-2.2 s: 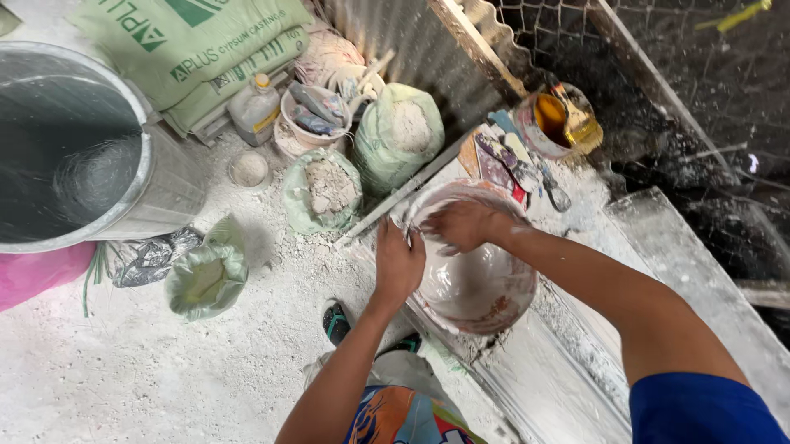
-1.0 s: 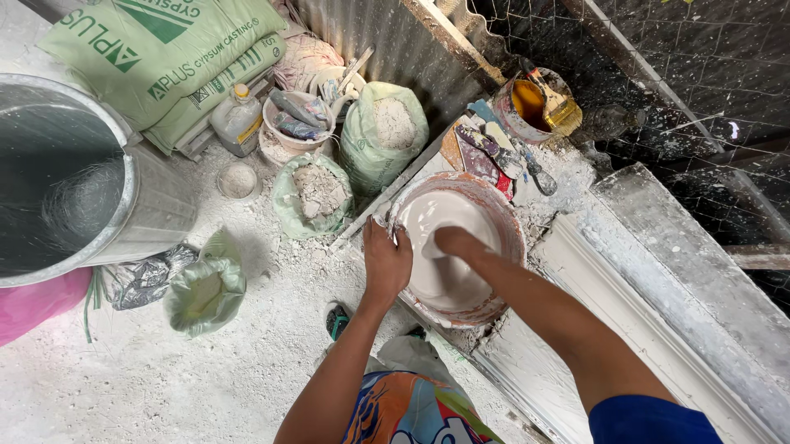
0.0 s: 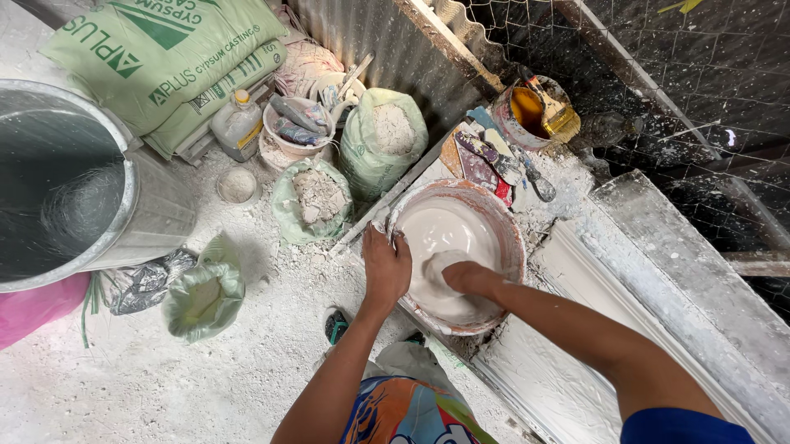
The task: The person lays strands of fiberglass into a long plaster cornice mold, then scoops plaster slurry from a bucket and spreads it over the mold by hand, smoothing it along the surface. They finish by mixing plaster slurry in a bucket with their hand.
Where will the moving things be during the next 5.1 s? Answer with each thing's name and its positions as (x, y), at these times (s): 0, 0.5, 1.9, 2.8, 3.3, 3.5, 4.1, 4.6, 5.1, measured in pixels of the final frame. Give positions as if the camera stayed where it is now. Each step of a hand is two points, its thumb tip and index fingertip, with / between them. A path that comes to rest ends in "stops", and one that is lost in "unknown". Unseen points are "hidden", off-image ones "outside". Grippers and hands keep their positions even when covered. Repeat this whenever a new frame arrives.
right hand: (441, 286)/(442, 283) (454, 277)/(458, 273) (418, 285)/(416, 281) (442, 243)/(446, 244) (433, 291)/(434, 291) (407, 272)/(408, 272) (414, 279)/(413, 277) (412, 264)/(413, 262) (408, 258)/(410, 256)

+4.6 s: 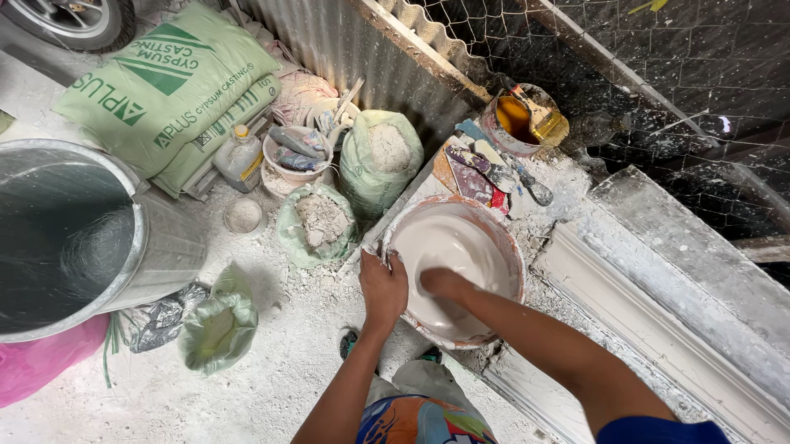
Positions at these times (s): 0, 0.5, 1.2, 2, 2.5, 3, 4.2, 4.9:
right hand: (417, 279)/(418, 277) (413, 274)/(414, 271) (427, 299)/(428, 295) (423, 261)/(426, 257) (434, 282)/(432, 272) (443, 310)/(447, 306) (431, 296)/(432, 289) (417, 306)/(417, 301)

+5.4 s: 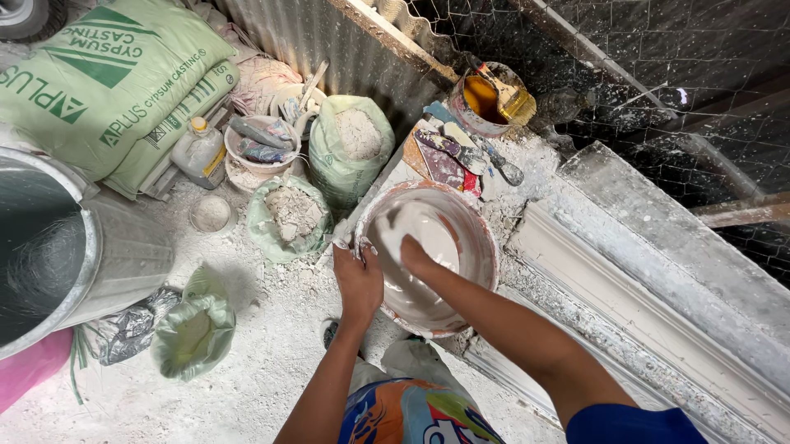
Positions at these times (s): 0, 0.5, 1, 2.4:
right hand: (380, 219)/(383, 215) (411, 261)/(403, 253) (413, 306)/(407, 302) (398, 256)/(399, 251)

